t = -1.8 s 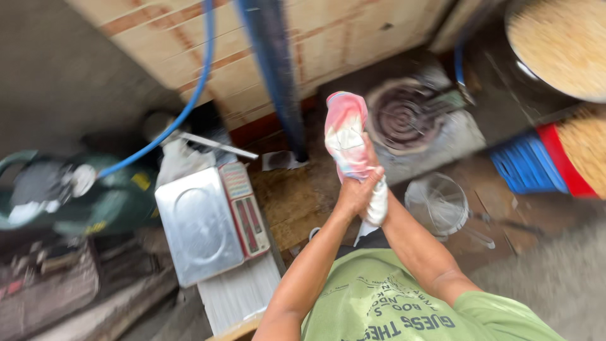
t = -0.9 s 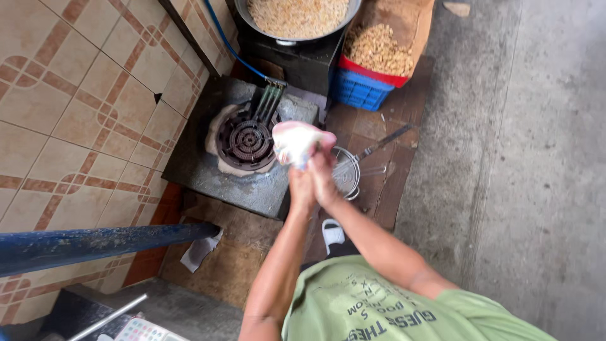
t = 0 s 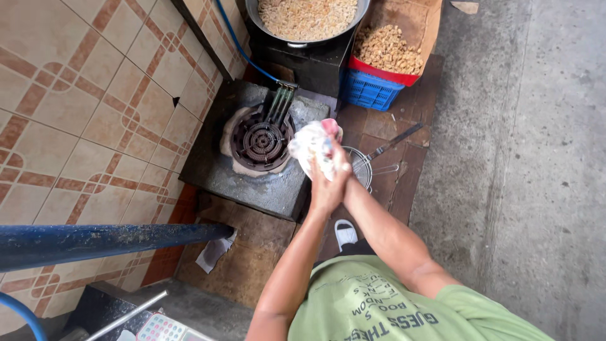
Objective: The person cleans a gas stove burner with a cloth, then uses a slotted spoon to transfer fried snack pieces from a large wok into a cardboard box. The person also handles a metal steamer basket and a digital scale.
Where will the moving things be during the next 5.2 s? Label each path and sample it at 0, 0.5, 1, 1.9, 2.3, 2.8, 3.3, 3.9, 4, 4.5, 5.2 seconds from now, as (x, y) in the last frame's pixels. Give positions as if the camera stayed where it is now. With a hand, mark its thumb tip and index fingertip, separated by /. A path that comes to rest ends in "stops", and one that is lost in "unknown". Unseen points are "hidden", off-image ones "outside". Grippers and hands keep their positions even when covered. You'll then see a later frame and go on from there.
pink and white cloth: (314, 146) (309, 166) (317, 143) (300, 141) (303, 140) (309, 145) (317, 160) (311, 163) (316, 187) (275, 137) (298, 139)
left hand: (344, 172)/(321, 148) (318, 150)/(309, 138) (319, 146)/(306, 134) (315, 149)/(313, 140) (307, 145)/(309, 137) (309, 157)/(306, 145) (296, 131)/(295, 122) (288, 138)/(278, 131) (274, 137)/(271, 131) (274, 131)/(278, 123) (315, 140)/(299, 128)
right hand: (336, 143)/(324, 135) (344, 144)/(331, 141) (338, 144)/(319, 143) (327, 136)/(312, 138) (324, 148)/(317, 132) (325, 142)/(315, 138) (324, 145)/(321, 141) (311, 157)/(304, 158) (316, 163)/(306, 162) (336, 123)/(293, 130) (313, 132)/(298, 135)

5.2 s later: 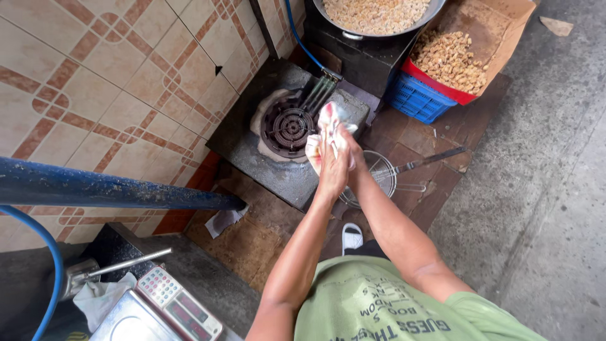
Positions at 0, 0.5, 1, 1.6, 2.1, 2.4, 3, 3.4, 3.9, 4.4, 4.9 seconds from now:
pink and white cloth: (329, 134) (335, 138) (339, 182) (325, 118) (347, 191) (372, 198) (456, 165) (432, 154) (415, 149) (445, 139) (427, 148)
long-handled wire skimmer: (382, 175) (382, 175) (382, 175) (382, 175) (382, 175) (382, 175) (382, 175) (364, 185) (353, 191) (356, 185) (353, 185)
left hand: (346, 140)/(332, 124) (344, 142)/(326, 117) (339, 137)/(321, 112) (342, 136)/(323, 118) (315, 168)/(313, 163) (363, 202)/(364, 191) (409, 180)/(404, 178) (408, 175)/(402, 156) (400, 174)/(394, 166) stops
right hand: (346, 130)/(329, 129) (329, 143)/(321, 138) (342, 156)/(333, 152) (332, 119)/(322, 120) (355, 186)/(343, 188) (379, 195)/(364, 192) (459, 163)/(462, 157) (428, 169)/(432, 156) (408, 165)/(408, 158) (435, 146)/(437, 142) (414, 159)/(416, 156)

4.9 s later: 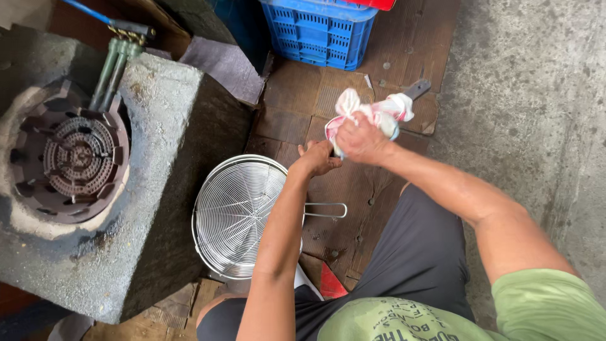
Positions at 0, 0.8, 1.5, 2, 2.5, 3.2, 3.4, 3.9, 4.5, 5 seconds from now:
pink and white cloth: (367, 116) (544, 98) (485, 257) (395, 242) outside outside outside outside outside hidden
long-handled wire skimmer: (256, 210) (265, 218) (282, 195) (295, 189) stops
left hand: (340, 165)/(332, 154) (336, 188)/(329, 169) (345, 182)/(347, 169) (385, 178)/(373, 166) (161, 154)/(180, 147) outside outside outside outside outside
right hand: (347, 143)/(349, 136) (573, 75)/(575, 69) (511, 231)/(505, 223) (434, 199)/(414, 193) (240, 130)/(240, 142) outside outside outside (13, 340)/(27, 322) outside

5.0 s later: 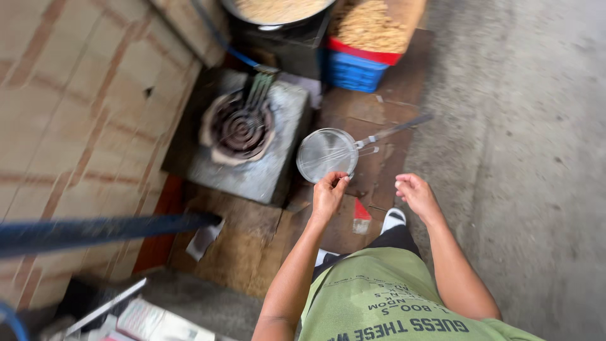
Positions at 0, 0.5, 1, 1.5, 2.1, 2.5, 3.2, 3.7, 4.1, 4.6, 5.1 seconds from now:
left hand: (346, 177)/(344, 175) (469, 120)/(464, 121) (514, 23)/(505, 32) outside outside outside outside outside outside outside (527, 16)/(525, 14)
right hand: (398, 183)/(396, 179) (510, 152)/(509, 146) (550, 56)/(546, 54) outside outside outside outside outside outside outside outside

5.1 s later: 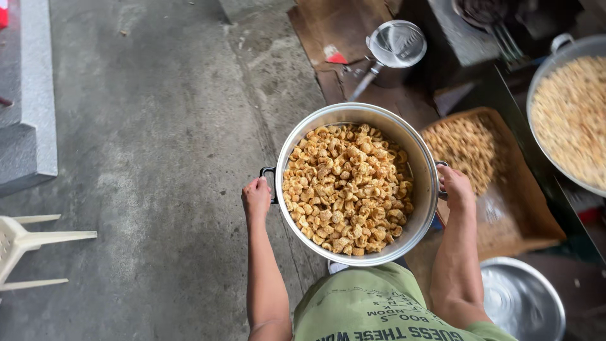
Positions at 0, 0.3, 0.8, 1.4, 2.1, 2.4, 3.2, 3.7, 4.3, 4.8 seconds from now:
metal steamer basket: (357, 184) (335, 134) (331, 52) outside outside outside outside outside outside outside
batch of fried snack pieces: (347, 188) (328, 140) (322, 57) outside outside outside outside outside outside outside
left hand: (264, 177)/(268, 189) (245, 135)/(251, 146) (244, 37)/(249, 48) outside outside outside outside outside outside outside
right hand: (441, 165)/(441, 171) (404, 97)/(405, 105) (396, 19)/(398, 29) outside outside outside outside outside outside outside

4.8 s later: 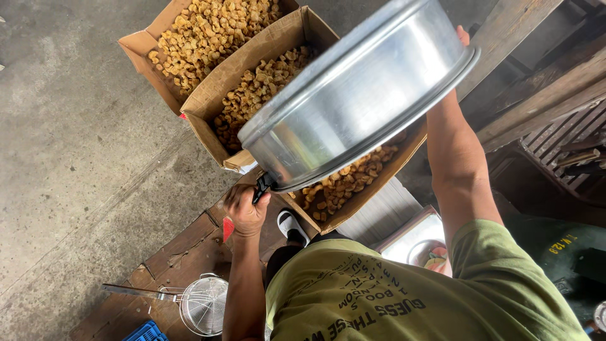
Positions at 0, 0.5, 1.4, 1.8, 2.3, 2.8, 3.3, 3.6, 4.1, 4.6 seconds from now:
metal steamer basket: (360, 95) (356, 95) (189, 64) (186, 50) (158, 56) (62, 138) outside outside outside outside
left hand: (271, 193)/(255, 190) (264, 190)/(249, 184) (127, 188)/(132, 188) (127, 165)/(144, 173) (139, 134)/(123, 169) (83, 200)/(101, 226) outside outside outside outside
right hand: (458, 28)/(429, 22) (475, 17)/(460, 40) outside outside outside (2, 58)/outside outside outside outside outside

